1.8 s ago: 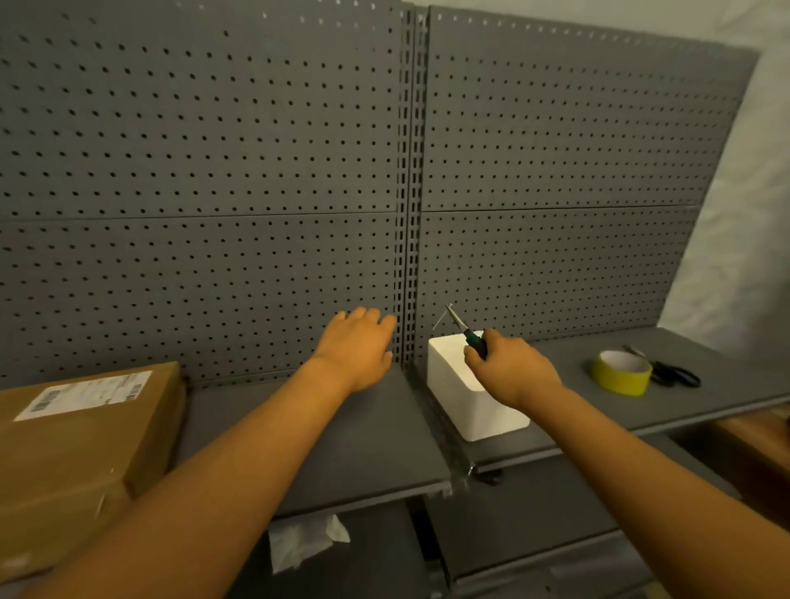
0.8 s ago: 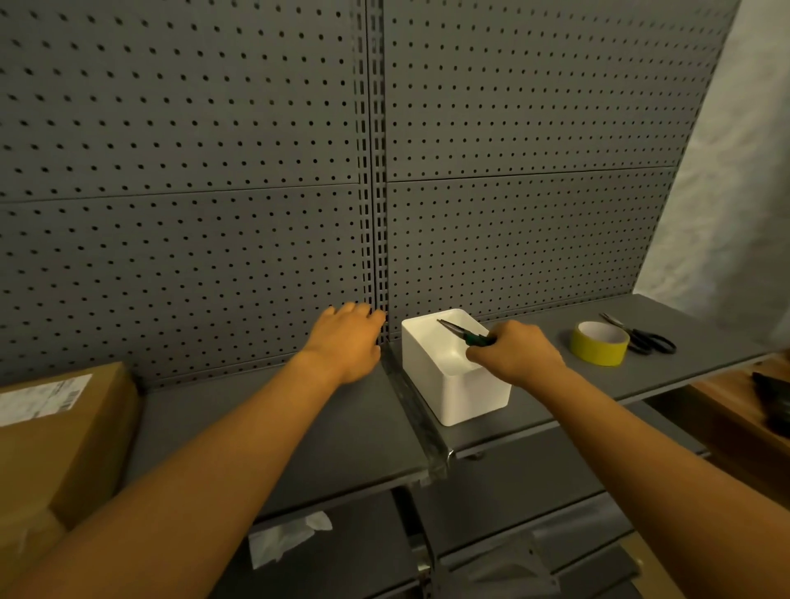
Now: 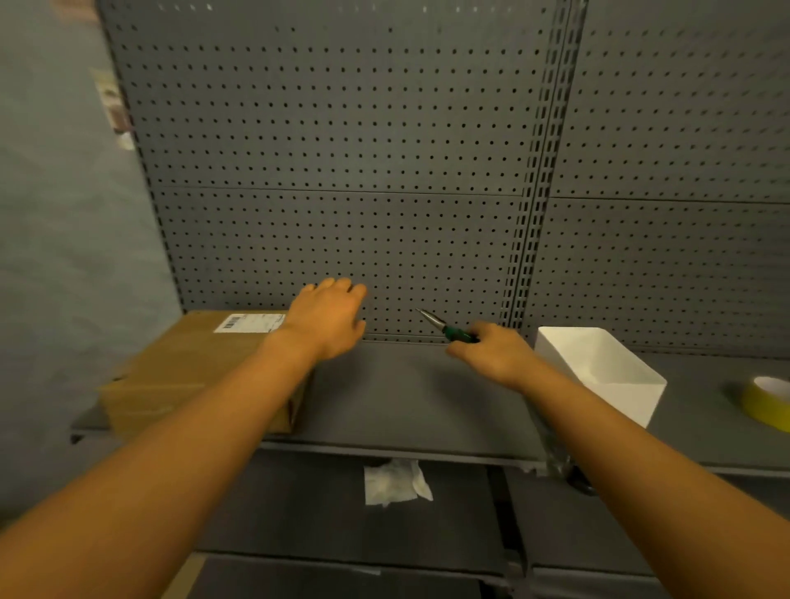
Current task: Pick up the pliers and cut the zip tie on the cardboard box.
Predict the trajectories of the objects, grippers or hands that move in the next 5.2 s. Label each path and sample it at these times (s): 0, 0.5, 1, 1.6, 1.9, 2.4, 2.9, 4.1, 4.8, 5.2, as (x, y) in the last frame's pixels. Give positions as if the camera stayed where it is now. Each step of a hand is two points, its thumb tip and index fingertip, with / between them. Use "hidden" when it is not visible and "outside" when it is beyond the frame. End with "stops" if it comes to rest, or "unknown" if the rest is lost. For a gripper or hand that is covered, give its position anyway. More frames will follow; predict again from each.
green-handled pliers: (451, 331) (329, 339) (293, 361) (303, 394) (301, 399) (304, 400) (307, 397) (302, 396) (300, 393) (314, 372)
cardboard box with label: (197, 364) (197, 364) (182, 369) (211, 366) (218, 367) (230, 366) (240, 366) (259, 364) (268, 364) (273, 364)
thin white zip tie: (266, 401) (266, 401) (266, 401) (266, 401) (266, 401) (266, 401) (266, 401) (270, 397) (272, 386) (287, 359)
left hand: (367, 316)/(364, 287) (227, 321)/(233, 294) (222, 377)/(235, 352) (238, 393)/(252, 361) stops
right hand: (447, 343)/(459, 347) (321, 353)/(341, 354) (284, 374)/(305, 377) (297, 406)/(315, 409) (296, 412)/(315, 409) (300, 419)/(316, 400) (303, 414)/(319, 399) (298, 410)/(314, 406) (297, 403)/(311, 407) (307, 385)/(324, 392)

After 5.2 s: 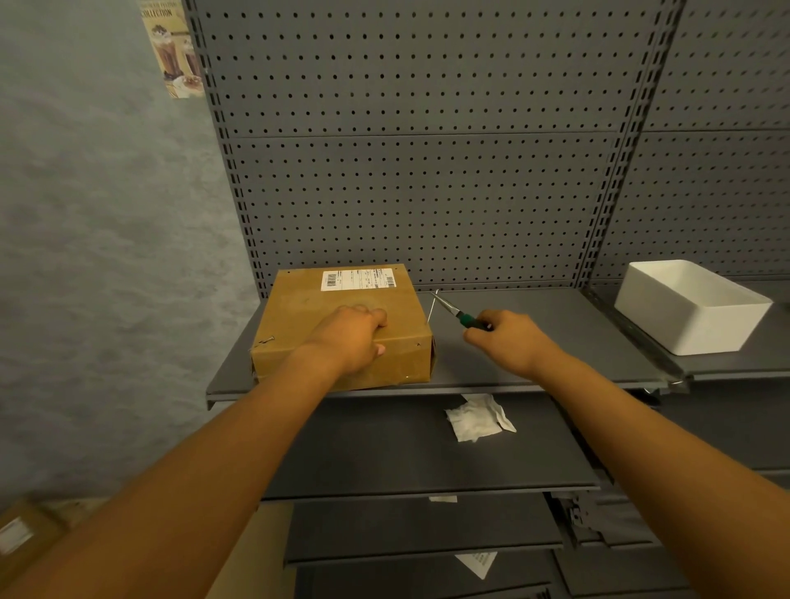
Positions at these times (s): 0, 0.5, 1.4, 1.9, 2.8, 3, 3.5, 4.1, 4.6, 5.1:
green-handled pliers: (464, 317) (463, 314) (628, 254) (754, 276) (732, 284) (702, 275) (605, 266) (432, 289) (396, 305) (427, 302)
cardboard box with label: (343, 322) (345, 324) (345, 325) (345, 325) (345, 325) (345, 325) (345, 325) (345, 325) (344, 328) (363, 333)
thin white zip tie: (432, 308) (431, 303) (591, 242) (714, 265) hidden hidden hidden hidden hidden hidden
left hand: (386, 343)/(387, 317) (387, 317)/(383, 304) (562, 250)/(552, 231) (677, 260)/(667, 244) (655, 268)/(645, 253) (628, 272)/(617, 254) (528, 265)/(515, 247) (342, 281)/(337, 259) (274, 311)/(274, 320) (281, 317)/(292, 314)
right hand: (464, 330)/(473, 336) (463, 326)/(474, 333) (630, 265)/(633, 273) (757, 288)/(758, 293) (735, 296)/(742, 293) (707, 288)/(712, 288) (608, 280)/(621, 282) (429, 303)/(447, 300) (393, 319)/(411, 315) (422, 318)/(440, 305)

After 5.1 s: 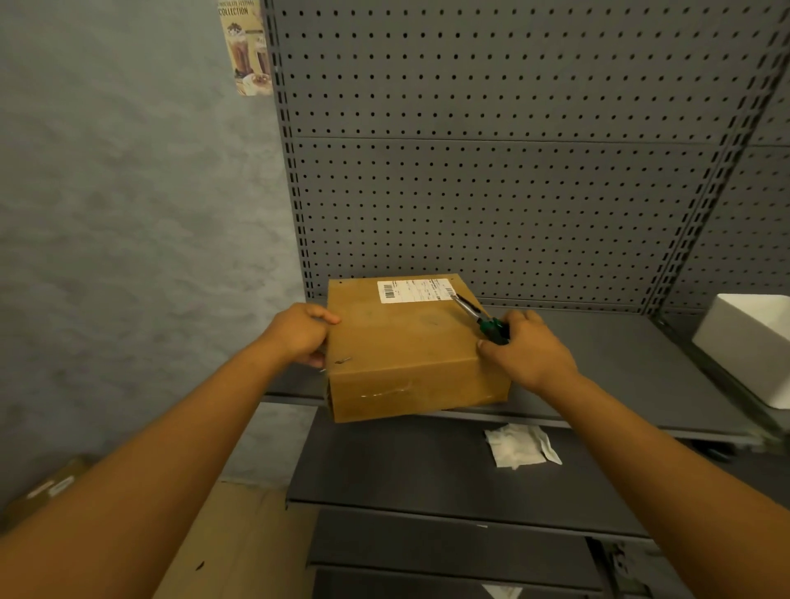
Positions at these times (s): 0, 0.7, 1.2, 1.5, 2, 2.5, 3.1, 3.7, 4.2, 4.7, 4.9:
green-handled pliers: (484, 321) (507, 335) (474, 330) (469, 325) (516, 345) (535, 386) (518, 388) (516, 386) (520, 367) (522, 350) (526, 343)
cardboard box with label: (410, 346) (444, 350) (429, 343) (421, 340) (432, 335) (432, 332) (433, 332) (432, 332) (431, 333) (432, 333) (423, 328)
thin white zip tie: (341, 362) (341, 362) (341, 362) (341, 362) (341, 362) (341, 362) (473, 368) (474, 366) (477, 352) (481, 335) (486, 325)
left hand: (330, 323)/(342, 321) (406, 356)/(416, 334) (407, 371)/(409, 329) (418, 368)/(408, 327) (448, 372)/(430, 339) (455, 369)/(447, 330) (455, 370)/(450, 328) (449, 371)/(451, 329) (448, 372)/(450, 330) (449, 366)/(449, 331) (446, 340)/(444, 315)
right hand: (478, 339)/(498, 326) (503, 349)/(522, 337) (469, 346)/(486, 329) (463, 338)/(478, 332) (512, 356)/(515, 362) (534, 399)/(547, 404) (511, 401)/(531, 410) (509, 395)/(525, 405) (516, 378)/(529, 391) (519, 363)/(534, 377) (523, 354)/(539, 366)

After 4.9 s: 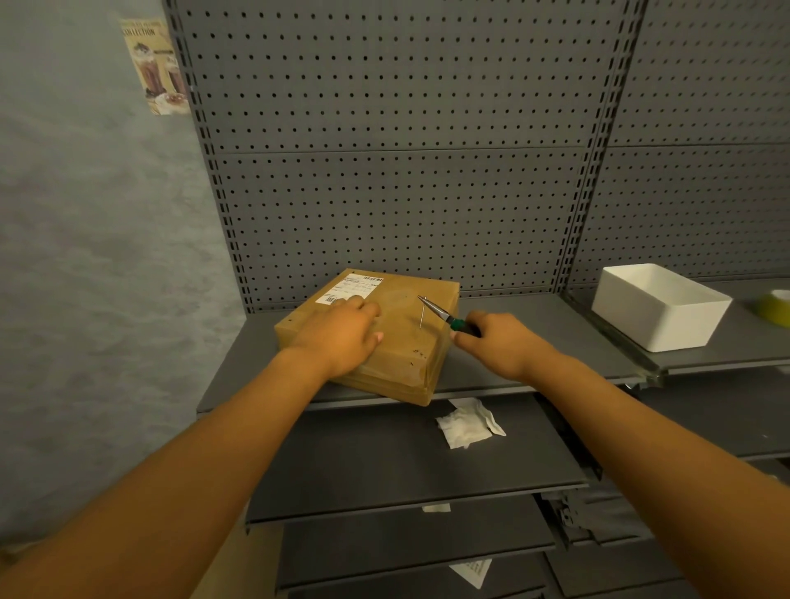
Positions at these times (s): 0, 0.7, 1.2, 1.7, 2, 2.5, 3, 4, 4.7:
green-handled pliers: (453, 321) (558, 279) (681, 273) (726, 277) (711, 281) (679, 274) (570, 265) (434, 298) (433, 298)
thin white zip tie: (421, 314) (527, 269) (651, 265) (700, 269) hidden hidden hidden hidden hidden
left hand: (385, 329)/(381, 308) (500, 270)/(497, 248) (610, 265)/(605, 242) (655, 262)/(652, 242) (644, 261)/(643, 242) (616, 266)/(611, 246) (507, 264)/(498, 243) (331, 309)/(317, 299) (325, 313)/(313, 301)
right hand: (451, 332)/(466, 340) (555, 288)/(570, 300) (678, 281)/(699, 294) (721, 286)/(745, 296) (712, 291)/(724, 294) (680, 283)/(686, 279) (568, 273)/(580, 275) (430, 308)/(449, 310) (427, 311)/(442, 300)

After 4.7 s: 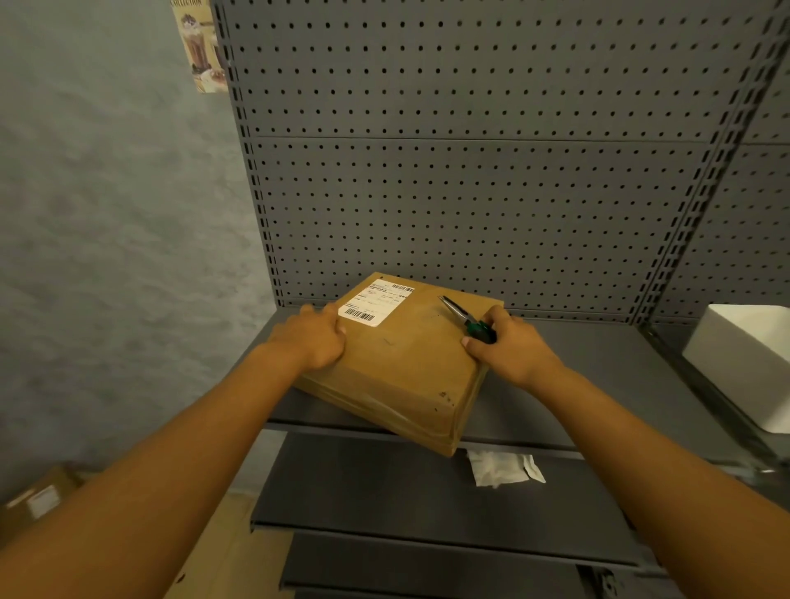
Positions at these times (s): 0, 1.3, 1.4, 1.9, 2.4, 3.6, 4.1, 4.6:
green-handled pliers: (472, 322) (467, 332) (474, 326) (478, 304) (504, 319) (507, 335) (492, 332) (494, 337)
cardboard box with label: (395, 356) (386, 358) (390, 358) (388, 363) (405, 370) (412, 372) stops
left hand: (343, 325)/(335, 308) (325, 318)/(327, 300) (327, 318)/(328, 299) (334, 313)/(335, 298) (356, 311)/(361, 298) (356, 312)/(363, 298) (387, 316)/(386, 314) (427, 344)/(424, 317)
right hand: (462, 338)/(482, 326) (459, 347)/(478, 333) (467, 339)/(484, 327) (470, 314)/(486, 307) (500, 333)/(517, 330) (506, 346)/(518, 338) (490, 341)/(490, 318) (493, 350)/(492, 326)

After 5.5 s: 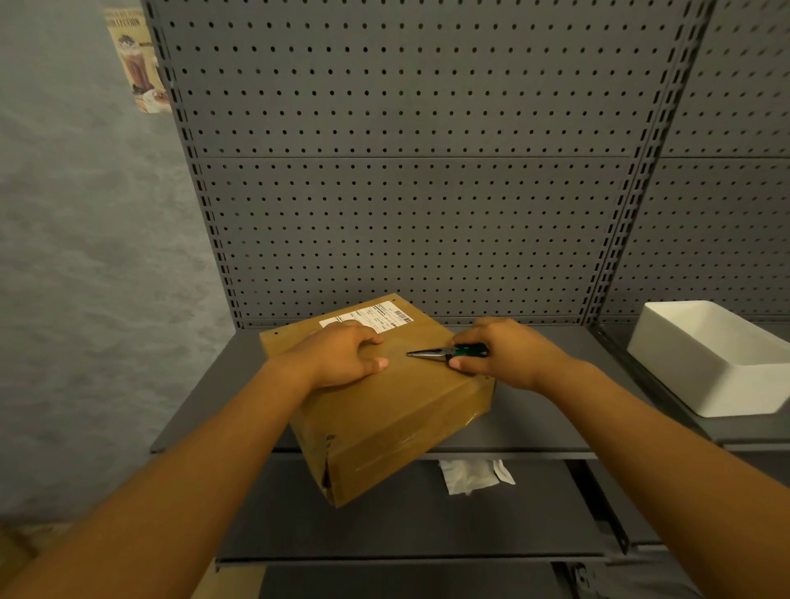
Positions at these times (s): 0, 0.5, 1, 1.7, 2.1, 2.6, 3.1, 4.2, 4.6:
green-handled pliers: (452, 352) (450, 350) (451, 347) (452, 332) (507, 321) (684, 313) outside (694, 326) (577, 324)
left hand: (387, 360)/(383, 333) (387, 359)/(383, 334) (388, 360)/(383, 333) (376, 337)/(376, 313) (419, 321)/(422, 299) (584, 317)/(575, 293) (691, 331)/(679, 310) (614, 324)/(597, 303) (487, 318)/(477, 296)
right hand: (449, 360)/(446, 340) (449, 356)/(445, 343) (447, 352)/(447, 349) (450, 336)/(454, 329) (503, 325)/(513, 320) (682, 315)/(683, 311) outside (700, 337)/(700, 327) (578, 336)/(589, 331)

